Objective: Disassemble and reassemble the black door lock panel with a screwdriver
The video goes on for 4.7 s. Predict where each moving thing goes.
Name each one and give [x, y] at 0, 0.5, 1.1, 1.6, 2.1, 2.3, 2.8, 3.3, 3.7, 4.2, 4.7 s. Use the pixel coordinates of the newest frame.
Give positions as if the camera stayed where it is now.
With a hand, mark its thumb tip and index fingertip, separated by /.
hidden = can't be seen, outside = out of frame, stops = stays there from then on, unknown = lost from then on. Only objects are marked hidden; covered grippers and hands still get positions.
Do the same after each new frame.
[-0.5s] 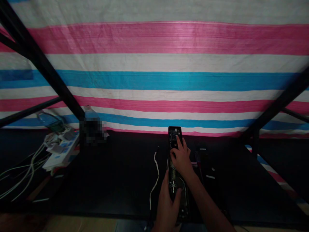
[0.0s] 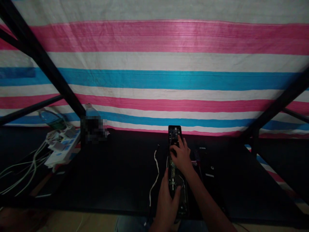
thin white lock wire: [168, 162] [168, 162] [170, 157] [171, 161] [171, 161] [171, 161] [176, 166] [176, 152] [172, 153] [171, 155] [170, 155]
left hand: [176, 185]/[168, 169] [176, 185]/[168, 169] [169, 181]/[167, 168] [171, 185]/[173, 173] [173, 188]/[176, 175] [174, 189]/[178, 176] [174, 190]/[176, 177] [174, 188]/[176, 176] [173, 186]/[170, 171] [169, 181]/[166, 169] [170, 178]/[167, 170]
right hand: [173, 152]/[170, 151] [172, 152]/[170, 150] [175, 151]/[169, 142] [170, 143]/[169, 141] [174, 147]/[170, 138] [170, 154]/[163, 150] [172, 164]/[164, 156] [174, 135]/[171, 133] [170, 137]/[170, 137] stops

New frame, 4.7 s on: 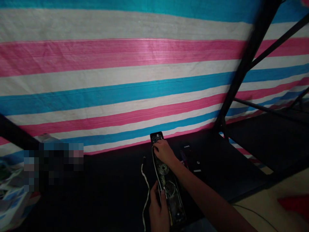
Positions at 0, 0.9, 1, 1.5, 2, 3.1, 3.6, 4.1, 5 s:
left hand: [161, 191]/[157, 182] [160, 191]/[157, 182] [160, 192]/[157, 182] [160, 192]/[158, 182] [161, 195]/[159, 184] [141, 199]/[141, 197] stops
right hand: [154, 148]/[152, 148] [156, 146]/[154, 146] [155, 147]/[155, 146] [156, 147]/[155, 147] [168, 146]/[165, 146] [166, 170]/[162, 169] [169, 171]/[165, 165] [173, 172]/[170, 166] [179, 173]/[173, 168]

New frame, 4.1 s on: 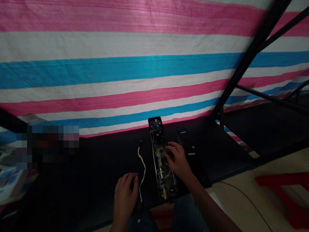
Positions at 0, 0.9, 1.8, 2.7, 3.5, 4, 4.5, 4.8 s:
white flat cable with connectors: [144, 173] [144, 173] [144, 173] [143, 168] [174, 175] [176, 178] [178, 170] [171, 156]
left hand: [138, 177]/[139, 176] [139, 177]/[139, 175] [139, 177]/[139, 175] [145, 162]/[144, 168] [174, 188]/[172, 200] [168, 186]/[174, 195] [170, 186]/[176, 180] [163, 179]/[164, 171]
right hand: [169, 155]/[166, 149] [174, 156]/[169, 151] [171, 156]/[169, 153] [161, 154]/[159, 151] [176, 152]/[171, 143] [173, 147]/[169, 146] [176, 131]/[174, 129] [161, 124]/[158, 125]

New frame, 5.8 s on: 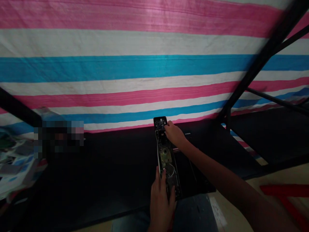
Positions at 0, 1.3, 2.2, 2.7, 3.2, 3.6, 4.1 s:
left hand: [169, 186]/[165, 170] [175, 198]/[164, 167] [162, 170]/[158, 160] [163, 173]/[158, 163] [165, 173]/[158, 163] [166, 174]/[158, 163] [167, 175]/[158, 163]

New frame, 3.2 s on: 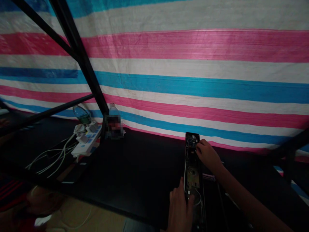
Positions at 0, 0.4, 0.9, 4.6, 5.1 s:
white flat cable with connectors: hidden hidden hidden [209, 166] [193, 178]
left hand: [190, 195]/[182, 180] [191, 197]/[182, 180] [192, 199]/[183, 180] [193, 192]/[200, 191] [179, 195]/[186, 193]

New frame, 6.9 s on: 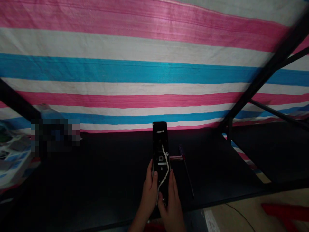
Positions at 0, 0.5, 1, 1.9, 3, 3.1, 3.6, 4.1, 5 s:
left hand: [156, 169]/[153, 160] [155, 169]/[158, 168] [158, 179]/[155, 170] [158, 190]/[154, 174] [158, 190]/[155, 174] [158, 190]/[155, 174] [159, 194]/[155, 175] [158, 195]/[155, 175] [157, 196]/[155, 176]
right hand: [162, 193]/[171, 173] [162, 203]/[166, 176] [187, 175]/[185, 166] [165, 204]/[160, 201] [167, 204]/[161, 200] [167, 203]/[161, 200] [168, 204]/[165, 195] [167, 203]/[163, 201] [163, 204]/[160, 201]

